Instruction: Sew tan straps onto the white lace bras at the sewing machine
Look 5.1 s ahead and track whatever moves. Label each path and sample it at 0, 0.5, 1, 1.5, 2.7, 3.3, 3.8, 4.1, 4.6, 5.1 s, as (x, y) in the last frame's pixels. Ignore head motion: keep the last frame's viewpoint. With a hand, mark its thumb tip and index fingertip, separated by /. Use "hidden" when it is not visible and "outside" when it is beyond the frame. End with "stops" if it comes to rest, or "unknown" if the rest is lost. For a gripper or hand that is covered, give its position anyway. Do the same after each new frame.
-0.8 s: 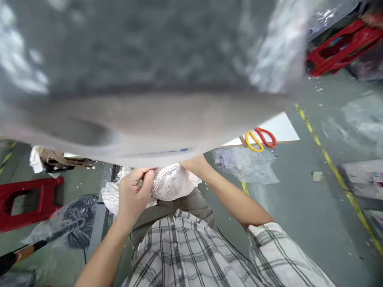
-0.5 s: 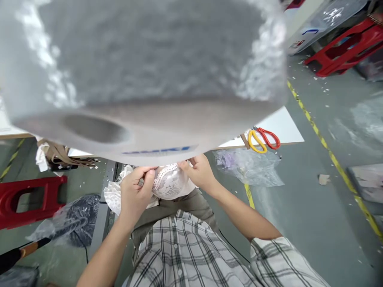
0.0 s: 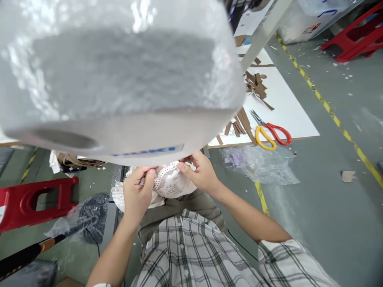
white lace bra: (174, 180) (171, 180) (189, 192) (199, 187) (204, 204) (199, 174) (193, 171) stops
white lace bra: (120, 194) (120, 194) (120, 194) (120, 194) (120, 194) (120, 194) (126, 209) (164, 256) (273, 255) (254, 242)
tan strap: hidden hidden (182, 155) (188, 192) hidden hidden hidden hidden hidden hidden
left hand: (151, 170)/(158, 167) (149, 169)/(154, 165) (170, 186)/(168, 181) (171, 200)/(174, 211) (203, 225)/(192, 192) (171, 186)/(170, 176) (120, 211)/(121, 221) (148, 206)/(146, 210) (200, 193)/(198, 199) (192, 192)/(191, 184)
right hand: (178, 164)/(180, 160) (177, 166)/(180, 160) (185, 177)/(185, 173) (205, 193)/(203, 196) (217, 188)/(214, 193) (215, 165)/(219, 159) (165, 192)/(166, 175) (158, 231)/(171, 222) (218, 105)/(218, 104) (217, 120)/(220, 120)

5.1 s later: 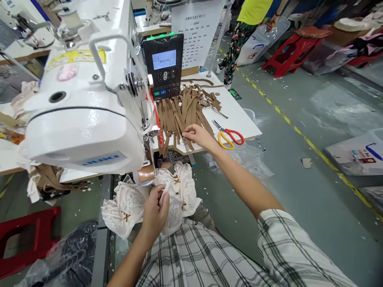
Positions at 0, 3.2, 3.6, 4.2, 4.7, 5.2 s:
white lace bra: (175, 206) (135, 188) (140, 187) (145, 184) stops
left hand: (167, 194)/(167, 188) (140, 178)/(146, 174) (140, 178)/(146, 174) (139, 181)/(144, 175) (136, 182)/(141, 176) (133, 182)/(137, 176)

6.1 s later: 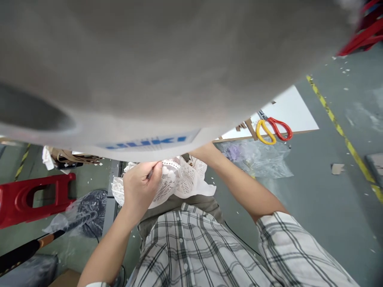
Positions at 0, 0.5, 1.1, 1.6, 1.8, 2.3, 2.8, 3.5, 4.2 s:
white lace bra: (178, 179) (183, 178) (188, 179) (186, 179) (185, 179) (180, 182) (174, 197) (186, 214) (200, 209)
left hand: (159, 164)/(163, 161) (159, 164)/(163, 160) (159, 164)/(163, 158) (156, 163)/(161, 159) (156, 163)/(160, 159) (156, 168)/(158, 161) (153, 187)/(153, 197) (158, 182)/(156, 186) (190, 180)/(187, 186)

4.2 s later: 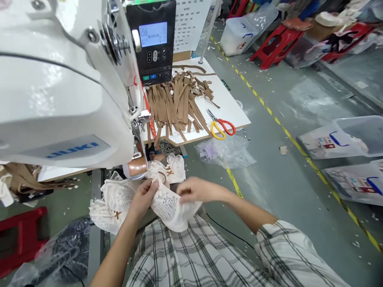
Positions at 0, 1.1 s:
white lace bra: (169, 205) (149, 210)
left hand: (159, 181)/(159, 188) (147, 189)/(147, 200)
right hand: (174, 187)/(178, 188) (157, 191)/(155, 191)

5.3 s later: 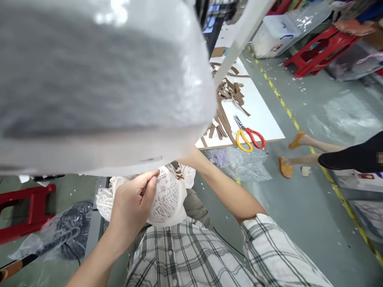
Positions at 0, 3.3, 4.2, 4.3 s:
white lace bra: (166, 198) (176, 182) (166, 185) (165, 184)
left hand: (154, 178)/(159, 171) (166, 184)/(163, 166) (148, 178)/(144, 172) (145, 177)/(141, 171)

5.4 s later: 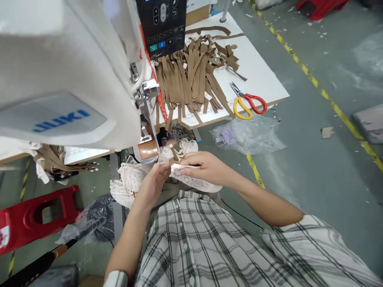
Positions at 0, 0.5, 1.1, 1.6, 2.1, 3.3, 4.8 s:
white lace bra: (191, 176) (189, 168) (186, 184) (196, 162) (178, 161) (179, 155) (179, 155)
white lace bra: (127, 183) (127, 183) (127, 183) (127, 183) (131, 188) (189, 180) (128, 206)
tan strap: (174, 153) (162, 187) hidden hidden hidden hidden hidden
left hand: (158, 162)/(174, 165) (155, 205)/(158, 222) (171, 197)/(167, 170) (160, 170)/(162, 160) (119, 197)/(120, 196) (175, 170)/(174, 180) (170, 170)/(181, 176)
right hand: (179, 171)/(176, 172) (191, 168)/(191, 170) (187, 170)/(181, 175) (222, 146)/(220, 130) (179, 173)/(175, 159) (184, 82)/(187, 81) (164, 155)/(163, 155)

